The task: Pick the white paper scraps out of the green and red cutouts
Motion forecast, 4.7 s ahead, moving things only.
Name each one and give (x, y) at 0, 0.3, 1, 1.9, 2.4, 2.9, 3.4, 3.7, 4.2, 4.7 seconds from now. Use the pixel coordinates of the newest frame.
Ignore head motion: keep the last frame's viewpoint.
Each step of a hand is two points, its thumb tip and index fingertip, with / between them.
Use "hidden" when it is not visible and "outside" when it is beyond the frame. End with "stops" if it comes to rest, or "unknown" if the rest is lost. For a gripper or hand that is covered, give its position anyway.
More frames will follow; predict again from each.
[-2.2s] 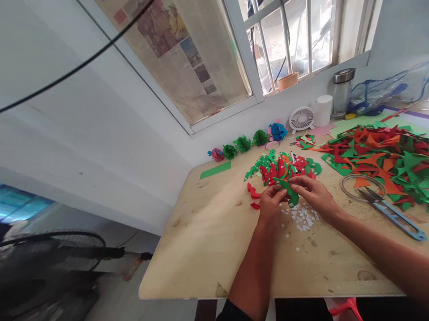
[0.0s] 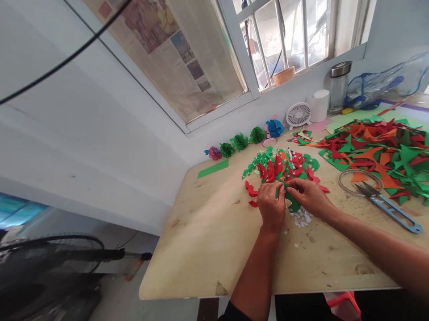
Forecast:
green paper cutout: (291, 198) (291, 197) (290, 193) (290, 197) (294, 194) (299, 182) (300, 182) (299, 182) (291, 176) (284, 173)
left hand: (282, 188)/(285, 184) (282, 188)/(286, 184) (281, 189)/(286, 186) (278, 189)/(282, 188) (277, 189)/(280, 186) (289, 193)/(285, 201) (291, 193)/(286, 199) (294, 191)/(291, 190) (292, 189)/(286, 189) (286, 186)/(281, 186)
right hand: (287, 189)/(284, 190) (288, 189)/(284, 189) (289, 189)/(285, 190) (288, 191)/(286, 193) (290, 185)/(288, 188) (296, 173)/(297, 175) (298, 171)/(297, 172) (297, 171)/(298, 173) (293, 173)/(291, 173) (287, 183)/(292, 191)

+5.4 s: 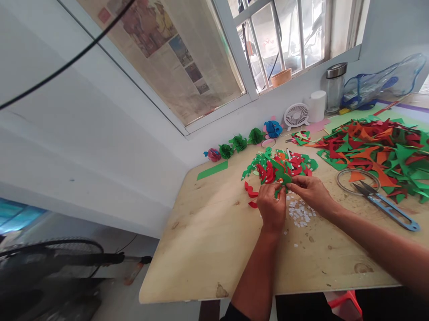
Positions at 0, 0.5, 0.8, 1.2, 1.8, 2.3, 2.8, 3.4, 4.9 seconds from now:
green paper cutout: (282, 175) (282, 175) (282, 175) (284, 176) (288, 173) (289, 172) (288, 169) (287, 168) (282, 181)
left hand: (284, 189)/(286, 186) (282, 189)/(286, 188) (282, 190)/(287, 189) (280, 189)/(283, 186) (288, 195)/(292, 195) (274, 192)/(275, 188) unknown
right hand: (287, 185)/(297, 193) (287, 185)/(300, 193) (286, 186)/(298, 193) (285, 183)/(292, 191) (291, 178)/(296, 184) (291, 177)/(293, 184) (291, 178)/(295, 185) (290, 178)/(291, 181) (288, 187)/(285, 186)

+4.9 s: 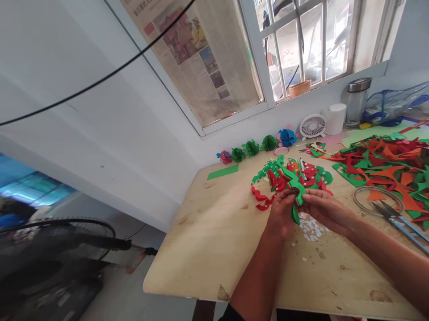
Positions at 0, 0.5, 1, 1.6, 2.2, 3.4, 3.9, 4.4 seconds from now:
green paper cutout: (296, 190) (295, 192) (292, 193) (289, 197) (288, 197) (286, 199) stops
left hand: (295, 196)/(294, 193) (285, 193)/(284, 192) (280, 189)/(276, 193) (281, 188)/(277, 193) (280, 188)/(277, 194) stops
right hand: (302, 197)/(298, 195) (300, 195)/(299, 198) (295, 200)/(298, 206) (291, 208)/(300, 214) (292, 207)/(299, 215) (292, 208)/(295, 214) (290, 210)/(294, 214) (293, 209)/(292, 212)

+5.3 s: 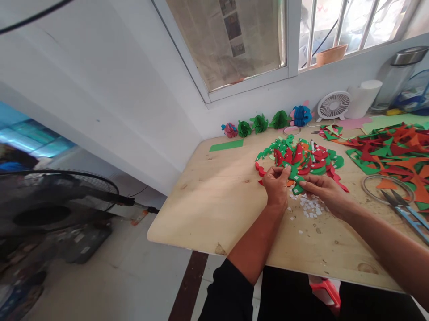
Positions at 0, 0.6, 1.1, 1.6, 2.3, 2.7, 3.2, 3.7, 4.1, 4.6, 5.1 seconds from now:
green paper cutout: (296, 179) (301, 172) (313, 164) (314, 162) (311, 162) (313, 162) (317, 163) (324, 167) (323, 167) (324, 167) (323, 171)
left hand: (291, 164)/(286, 172) (290, 165)/(286, 166) (322, 186)/(314, 172) (318, 182)/(315, 172) (314, 179)/(307, 170) (315, 180)/(309, 171) (313, 182)/(314, 174) (316, 185)/(321, 179) (317, 187)/(321, 180) (317, 187)/(321, 180) (321, 187)/(321, 178)
right hand: (298, 183)/(299, 189) (306, 177)/(305, 182) (319, 169)/(318, 174) (320, 168)/(317, 172) (323, 164)/(316, 171) (325, 164)/(317, 174) (328, 161)/(318, 169) (329, 163)/(320, 167) (326, 164)/(321, 168) stops

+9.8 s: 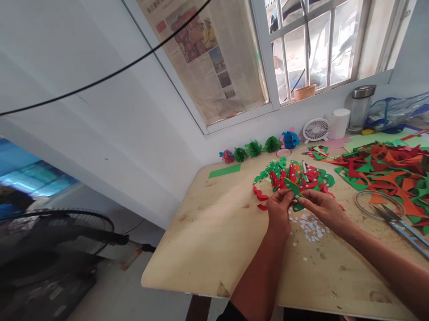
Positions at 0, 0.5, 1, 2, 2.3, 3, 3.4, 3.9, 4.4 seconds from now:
green paper cutout: (295, 193) (298, 195) (296, 203) (299, 206) (304, 207) (306, 212) (305, 216) (301, 209) (294, 209)
left hand: (294, 192)/(292, 193) (292, 192)/(289, 187) (291, 195)/(287, 184) (292, 196)/(288, 186) (299, 198)/(295, 188) (299, 192)/(294, 189) (294, 192)/(293, 191) (284, 188)/(287, 192) (278, 190)/(279, 194)

